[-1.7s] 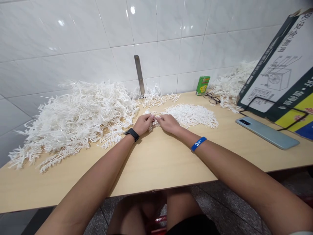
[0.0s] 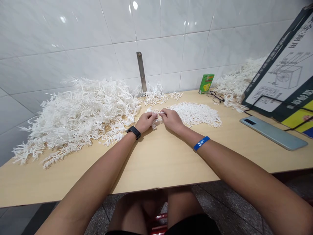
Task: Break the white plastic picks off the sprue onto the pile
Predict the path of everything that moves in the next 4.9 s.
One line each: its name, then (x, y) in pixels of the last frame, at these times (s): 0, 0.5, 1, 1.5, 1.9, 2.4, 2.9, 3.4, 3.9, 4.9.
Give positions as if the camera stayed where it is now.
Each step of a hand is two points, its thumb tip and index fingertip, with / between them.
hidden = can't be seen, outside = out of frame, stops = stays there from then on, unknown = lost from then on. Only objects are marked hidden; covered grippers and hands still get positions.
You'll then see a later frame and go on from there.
left hand: (158, 114)/(155, 121) (160, 116)/(156, 124) (159, 114)/(154, 123) (158, 114)/(155, 123) (158, 114)/(154, 123) (161, 116)/(156, 123) (160, 115)/(154, 123) (153, 110)/(154, 124) (156, 114)/(153, 121) (153, 110)/(153, 112)
right hand: (160, 113)/(162, 118) (160, 111)/(164, 119) (158, 116)/(162, 122) (159, 116)/(162, 123) (158, 116)/(162, 122) (159, 113)/(163, 120) (160, 113)/(163, 121) (159, 117)/(156, 110) (159, 118)/(159, 117) (158, 113)/(160, 119)

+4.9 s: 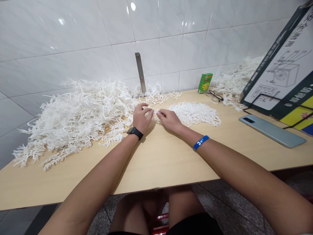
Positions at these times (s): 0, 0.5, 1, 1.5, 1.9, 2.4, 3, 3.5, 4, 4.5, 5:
white plastic sprue with picks: (156, 117) (155, 118) (155, 120) (156, 120) (156, 120) (157, 118) (156, 118) (155, 118) (152, 122) stops
left hand: (153, 110)/(153, 112) (152, 110)/(152, 116) (160, 116)/(155, 121) (158, 117)/(159, 120) (157, 115)/(159, 117) (156, 116)/(157, 115) (157, 115)/(158, 116) (155, 116)/(156, 117) (154, 118)/(158, 118) (154, 119)/(156, 122) (155, 117)/(156, 120)
right hand: (158, 113)/(160, 119) (157, 116)/(157, 120) (159, 117)/(158, 119) (159, 115)/(160, 120) (159, 115)/(158, 119) (158, 117)/(160, 119) (158, 116)/(159, 121) (157, 116)/(158, 122) (156, 120)/(155, 127) (156, 120)/(159, 125) (156, 117)/(158, 123)

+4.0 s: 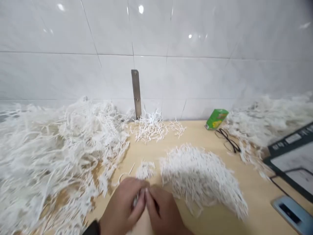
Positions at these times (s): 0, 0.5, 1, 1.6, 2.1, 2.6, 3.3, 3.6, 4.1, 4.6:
white plastic sprue with picks: (139, 197) (139, 191) (141, 192) (146, 188) (148, 196) (148, 193) stops
left hand: (144, 190)/(150, 188) (144, 185)/(147, 186) (145, 185)/(146, 185) (151, 183)/(148, 184) (153, 189)/(149, 192) (152, 187)/(150, 186) stops
right hand: (146, 190)/(144, 203) (146, 186)/(150, 197) (147, 186)/(149, 193) (150, 179)/(153, 186) (153, 186)/(155, 191) (152, 185)/(151, 188) (153, 186)/(156, 192) (153, 186)/(155, 191) (153, 186)/(155, 192) (152, 186)/(153, 189)

